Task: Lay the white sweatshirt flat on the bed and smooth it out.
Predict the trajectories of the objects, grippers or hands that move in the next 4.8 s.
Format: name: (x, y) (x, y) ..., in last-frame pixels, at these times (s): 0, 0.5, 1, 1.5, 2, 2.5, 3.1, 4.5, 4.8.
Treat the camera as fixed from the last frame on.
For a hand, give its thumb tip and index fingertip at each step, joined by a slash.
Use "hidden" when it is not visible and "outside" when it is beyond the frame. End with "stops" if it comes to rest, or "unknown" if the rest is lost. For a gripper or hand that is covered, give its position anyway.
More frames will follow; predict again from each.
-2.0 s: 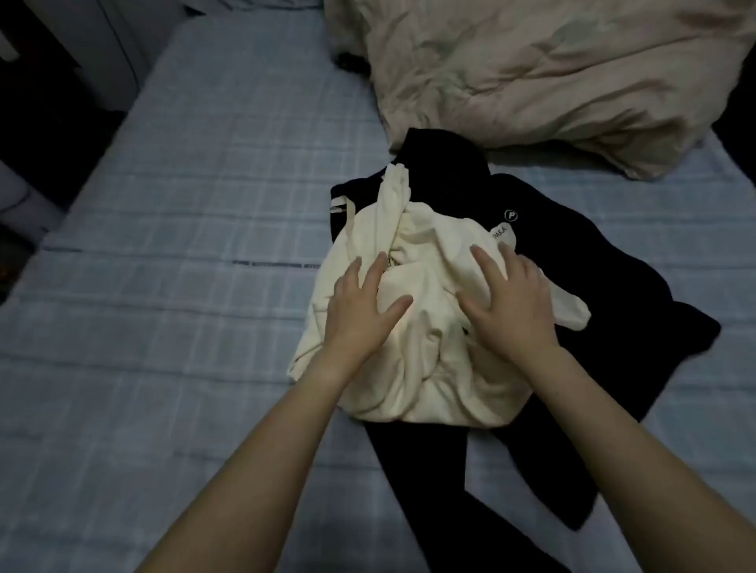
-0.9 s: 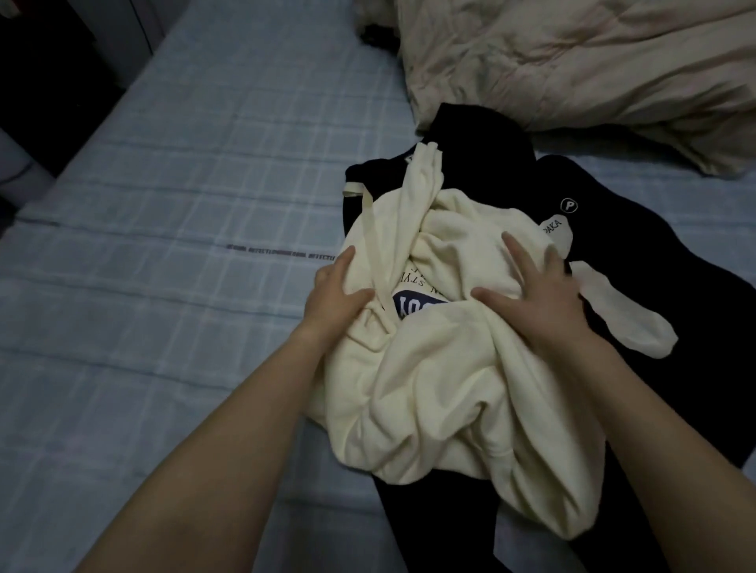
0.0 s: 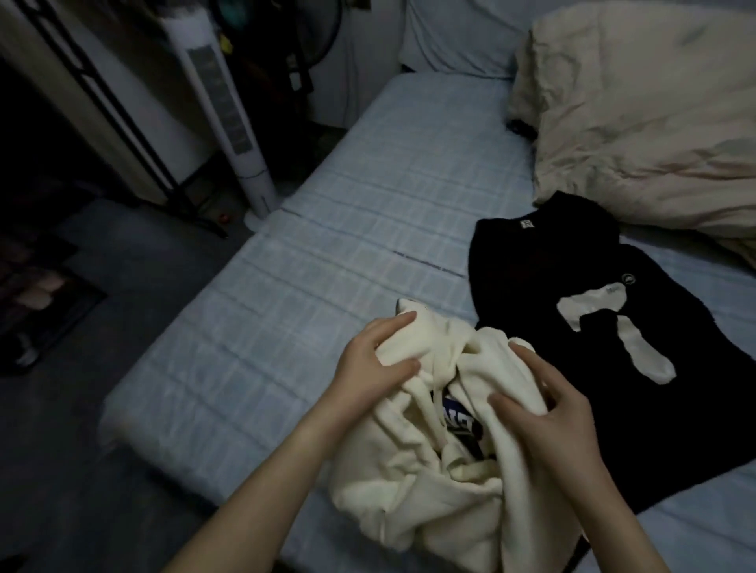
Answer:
cream-white hooded sweatshirt: (455, 435) (288, 443) (244, 409) (332, 363) (357, 369) (348, 362) (329, 372) (327, 345) (346, 335)
left hand: (418, 364)/(416, 315) (266, 367)/(270, 319) (242, 347)/(249, 307) (307, 337)/(309, 303) (336, 350)/(339, 323) (307, 328)/(305, 311) (267, 360)/(273, 345) (270, 296)/(266, 282) (276, 305)/(275, 291)
right hand: (489, 400)/(508, 347) (323, 412)/(349, 361) (281, 385)/(303, 345) (355, 359)/(375, 332) (352, 364)/(364, 345) (344, 357)/(354, 340) (302, 392)/(298, 370) (281, 281)/(281, 262) (287, 294)/(285, 278)

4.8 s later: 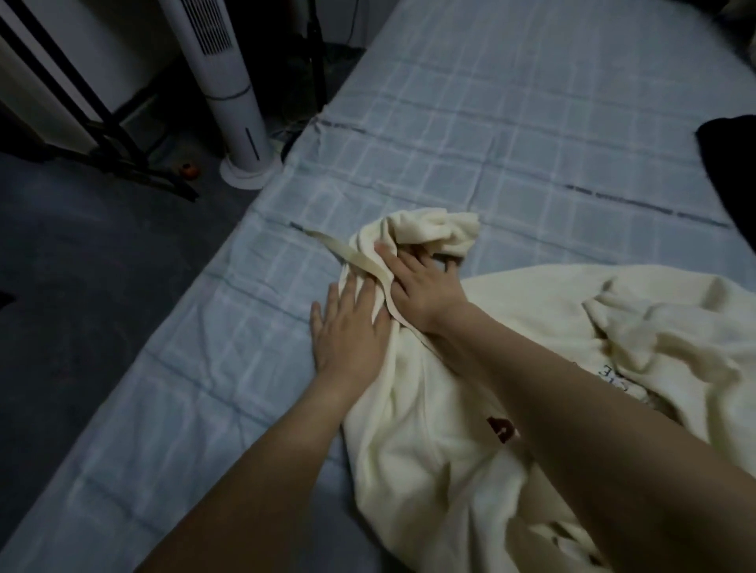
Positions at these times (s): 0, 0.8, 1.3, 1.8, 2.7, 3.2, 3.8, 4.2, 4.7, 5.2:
cream-white hooded sweatshirt: (567, 366) (595, 440) (652, 455) outside (656, 461) (680, 451) (636, 458) (667, 464) (659, 378) (602, 362)
left hand: (382, 306)/(368, 274) (546, 416)/(536, 383) (672, 312)/(655, 280) outside (726, 312)/(713, 270) (594, 333)/(608, 317) (642, 306)/(626, 332) (624, 319)/(655, 305) (622, 120)/(626, 99) (592, 260)/(597, 231)
right hand: (392, 279)/(380, 245) (634, 450)/(625, 396) outside outside outside outside outside outside outside (687, 295)/(681, 260)

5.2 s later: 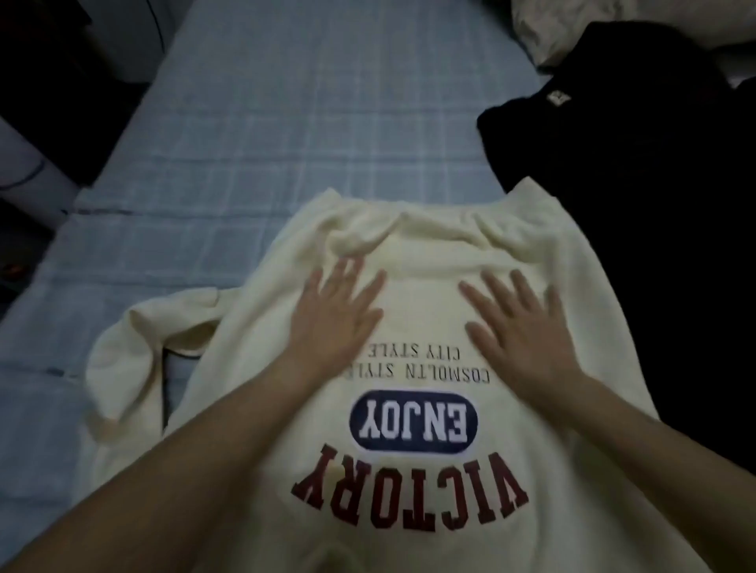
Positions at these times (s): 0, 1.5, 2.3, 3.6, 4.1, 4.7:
cream-white hooded sweatshirt: (413, 421) (390, 541) outside outside outside outside
left hand: (381, 309)/(385, 271) outside outside outside outside outside
right hand: (472, 323)/(466, 281) outside outside outside outside outside

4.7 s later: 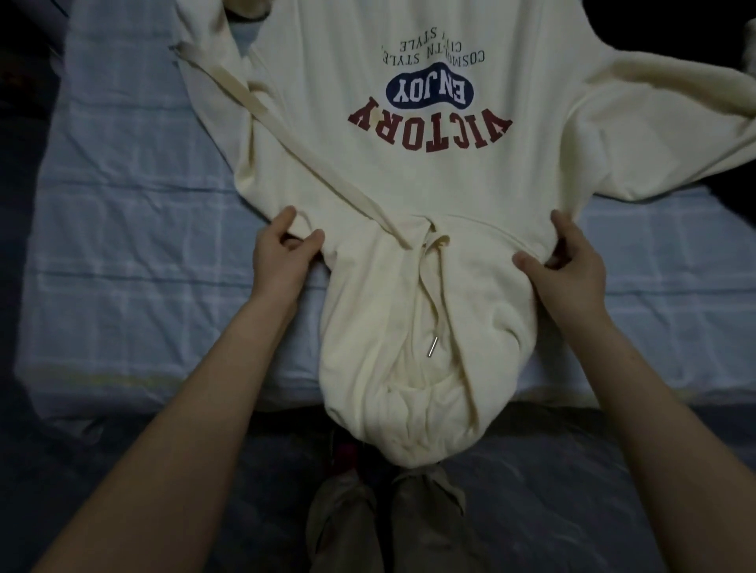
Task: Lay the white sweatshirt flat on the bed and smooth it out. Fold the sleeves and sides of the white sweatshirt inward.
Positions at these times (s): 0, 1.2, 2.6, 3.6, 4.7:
cream-white hooded sweatshirt: (430, 118) (421, 50) (424, 63) (282, 7) (288, 20)
left hand: (319, 233)/(291, 213) (334, 242)/(308, 197) (423, 119)/(433, 78) (95, 100)/(82, 61) (50, 68)/(25, 49)
right hand: (520, 255)/(556, 215) (529, 284)/(593, 226) (451, 105)/(454, 70) (170, 151)/(153, 125) (148, 122)/(144, 88)

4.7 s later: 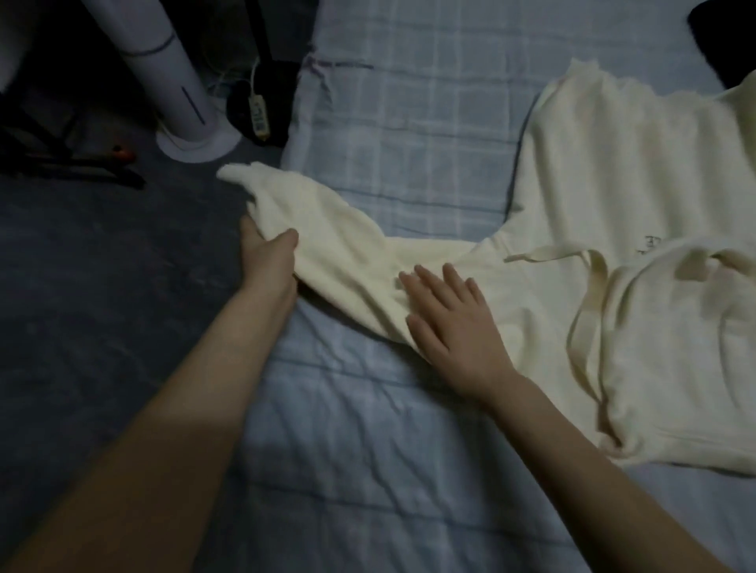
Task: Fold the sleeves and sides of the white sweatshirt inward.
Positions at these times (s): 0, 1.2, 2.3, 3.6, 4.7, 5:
cream-white hooded sweatshirt: (650, 266) (516, 266) (637, 259) (695, 280) outside outside
left hand: (296, 236)/(266, 208) (244, 253)/(206, 207) (362, 190)/(329, 109) (655, 346)/(650, 300) outside outside
right hand: (410, 315)/(403, 273) (346, 307)/(341, 262) (471, 217)/(477, 162) (750, 349)/outside outside outside

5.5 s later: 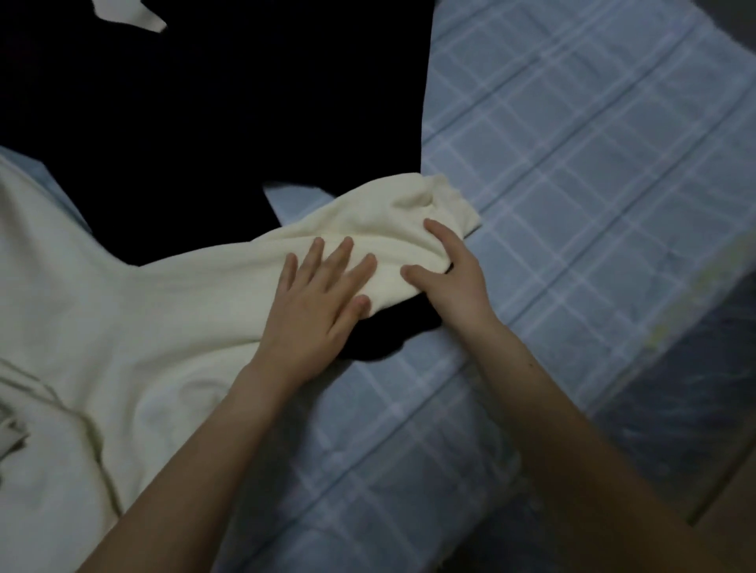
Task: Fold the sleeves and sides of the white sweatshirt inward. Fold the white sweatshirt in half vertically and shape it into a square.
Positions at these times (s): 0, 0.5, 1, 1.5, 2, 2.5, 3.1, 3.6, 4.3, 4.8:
cream-white hooded sweatshirt: (106, 343) outside outside outside outside outside outside outside outside outside
left hand: (362, 294)/(367, 254) (273, 311)/(270, 263) outside outside outside outside outside outside outside outside
right hand: (404, 265)/(421, 220) (371, 256)/(395, 192) (66, 404)/(41, 315) outside outside outside outside outside outside outside

